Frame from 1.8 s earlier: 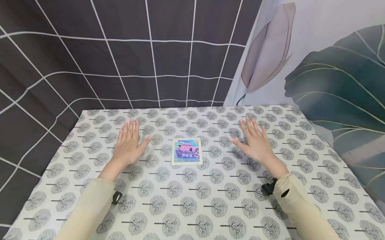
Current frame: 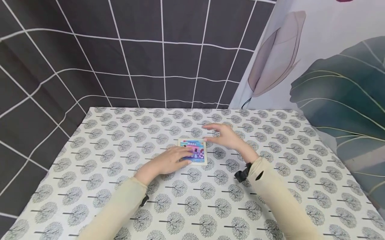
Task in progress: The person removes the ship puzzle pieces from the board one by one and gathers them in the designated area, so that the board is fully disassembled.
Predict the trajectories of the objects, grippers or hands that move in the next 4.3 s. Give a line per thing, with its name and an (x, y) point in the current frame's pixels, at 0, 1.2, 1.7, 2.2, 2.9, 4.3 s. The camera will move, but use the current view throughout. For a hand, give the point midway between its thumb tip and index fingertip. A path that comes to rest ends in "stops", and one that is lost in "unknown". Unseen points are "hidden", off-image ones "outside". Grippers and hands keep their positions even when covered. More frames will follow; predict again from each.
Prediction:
right hand: (206, 133) (185, 141) stops

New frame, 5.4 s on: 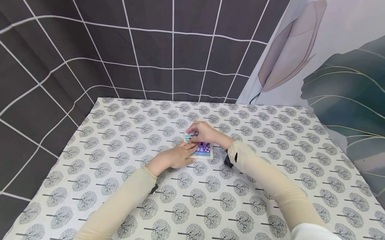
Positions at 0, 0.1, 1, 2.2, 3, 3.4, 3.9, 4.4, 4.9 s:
turquoise corner puzzle piece with dark mark: (189, 137) (189, 137) (193, 135) (214, 136) (219, 135) stops
right hand: (190, 138) (190, 138) (194, 136) (215, 136) (221, 136) stops

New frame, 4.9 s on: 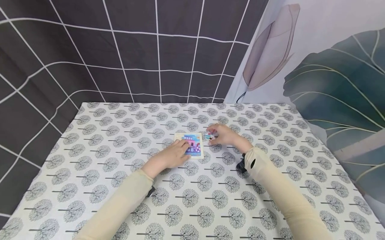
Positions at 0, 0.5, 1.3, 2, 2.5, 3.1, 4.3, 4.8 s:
right hand: (210, 137) (210, 137) (199, 132) (186, 136) (186, 139) stops

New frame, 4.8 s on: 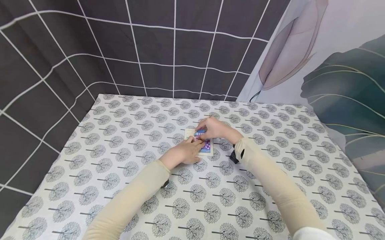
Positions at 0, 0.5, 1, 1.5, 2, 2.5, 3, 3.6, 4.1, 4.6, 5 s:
blue puzzle piece with ship windows: (200, 133) (208, 132) (214, 134) (224, 135) (232, 135) stops
right hand: (199, 135) (207, 133) (213, 137) (223, 138) (231, 137) (234, 137) (234, 135) (234, 136) (234, 136) (235, 136) (231, 129)

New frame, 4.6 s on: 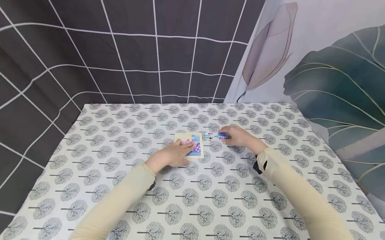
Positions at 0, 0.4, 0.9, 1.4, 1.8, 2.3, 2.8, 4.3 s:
sky-blue corner puzzle piece: (196, 138) (196, 138) (196, 138) (196, 138) (196, 137) (195, 137) (194, 135) (208, 135)
right hand: (223, 137) (219, 130) (205, 133) (197, 139) (196, 140) (196, 140) (194, 138) (212, 135)

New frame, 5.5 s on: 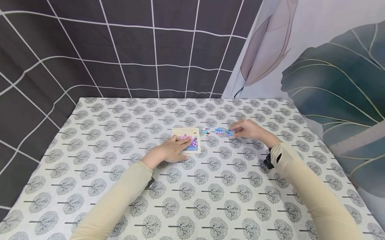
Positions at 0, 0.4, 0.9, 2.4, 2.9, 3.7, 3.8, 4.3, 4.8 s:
right hand: (233, 134) (235, 133) (234, 133) (234, 126) (217, 126) (189, 127) (185, 127) (179, 133) (178, 136)

